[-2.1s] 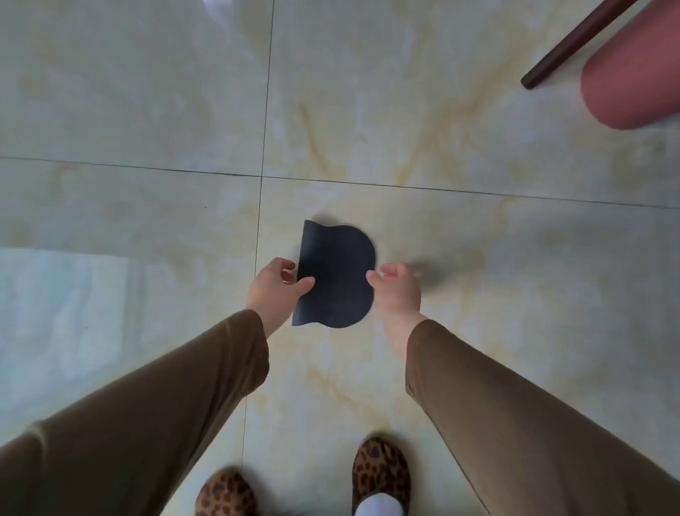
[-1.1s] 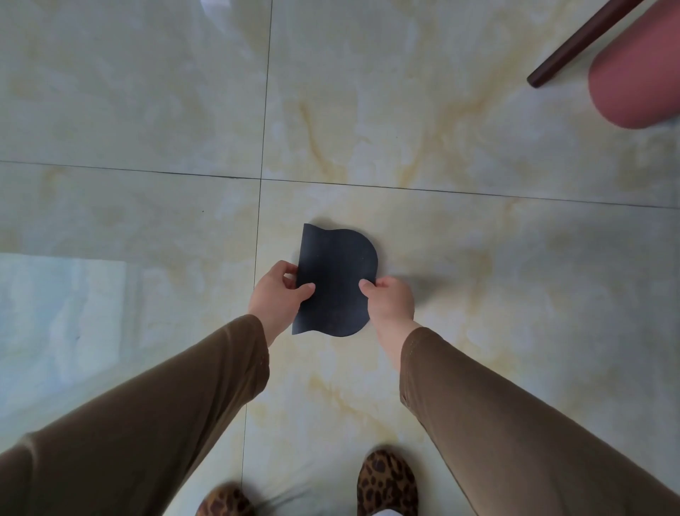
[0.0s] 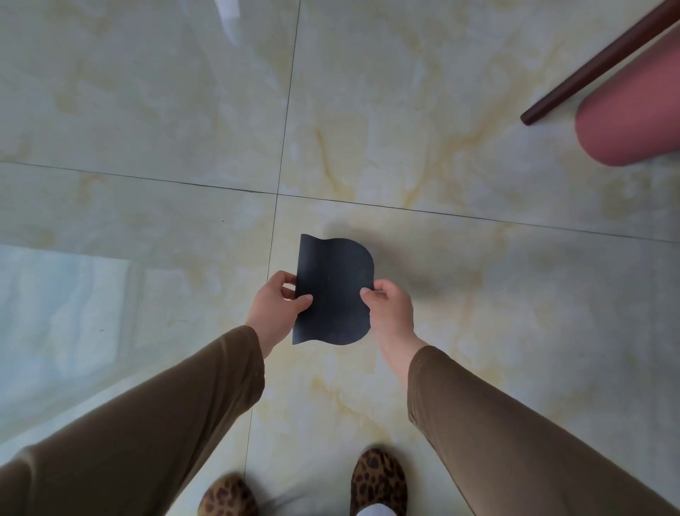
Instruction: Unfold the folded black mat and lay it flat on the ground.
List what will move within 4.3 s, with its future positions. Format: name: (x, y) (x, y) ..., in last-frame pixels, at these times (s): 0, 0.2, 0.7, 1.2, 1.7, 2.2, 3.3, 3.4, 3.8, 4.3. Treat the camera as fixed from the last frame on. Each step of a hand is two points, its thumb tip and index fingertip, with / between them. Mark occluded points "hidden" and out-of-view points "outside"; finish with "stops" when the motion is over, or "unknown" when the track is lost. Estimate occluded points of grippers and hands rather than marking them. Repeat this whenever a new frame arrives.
black Hello Kitty mat: (334, 290) (319, 286) (150, 224) outside outside outside outside outside outside outside
left hand: (307, 294)/(301, 285) (289, 291)/(281, 281) (91, 244)/(81, 223) outside outside outside outside outside outside outside
right hand: (365, 292)/(361, 297) (354, 286)/(350, 291) (225, 223)/(221, 219) (13, 53)/(9, 58) outside outside outside outside outside outside

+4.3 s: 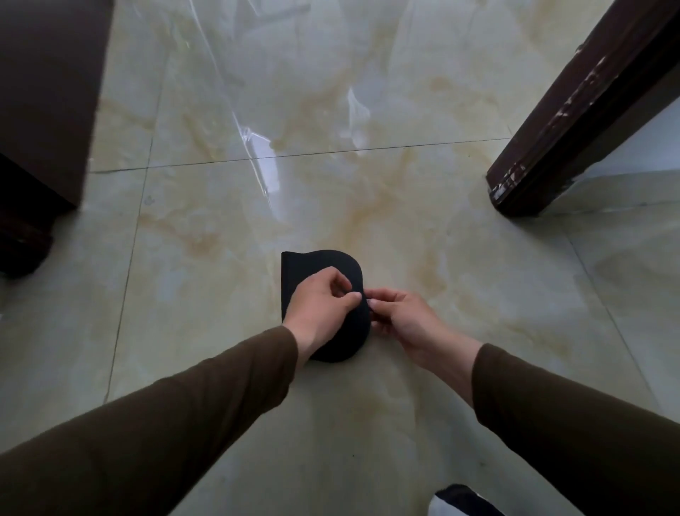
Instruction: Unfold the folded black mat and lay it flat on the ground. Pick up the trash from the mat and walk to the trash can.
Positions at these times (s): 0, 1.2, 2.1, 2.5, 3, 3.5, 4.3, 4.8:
black Hello Kitty mat: (325, 302) (315, 304) (301, 308) stops
left hand: (359, 292)/(350, 292) (285, 275)/(280, 279) (215, 316)/(217, 314) (249, 312)/(241, 281) (311, 315)/(300, 272) (317, 322)/(304, 260) (278, 358)/(264, 264) (248, 365)/(236, 268)
right hand: (370, 305)/(357, 298) (368, 299)/(360, 289) (392, 296)/(384, 287) (362, 298)/(372, 269) (320, 323)/(337, 273) (307, 339)/(311, 259) (344, 348)/(342, 257) (362, 347)/(355, 257)

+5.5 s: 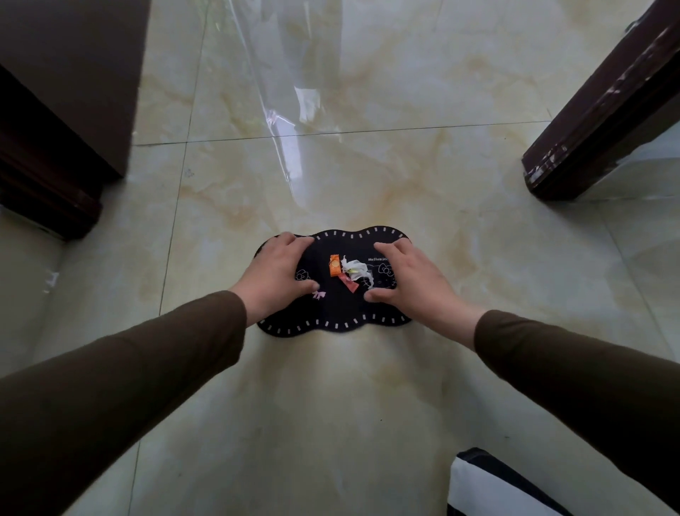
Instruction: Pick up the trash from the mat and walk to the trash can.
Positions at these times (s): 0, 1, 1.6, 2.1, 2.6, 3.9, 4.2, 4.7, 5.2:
left hand: (318, 283)/(310, 234) (348, 276)/(348, 264) (361, 266)/(363, 267) (475, 360)/(474, 353) unknown
right hand: (364, 295)/(377, 240) (354, 269)/(349, 269) (365, 274)/(358, 270) (482, 366)/(478, 342) unknown

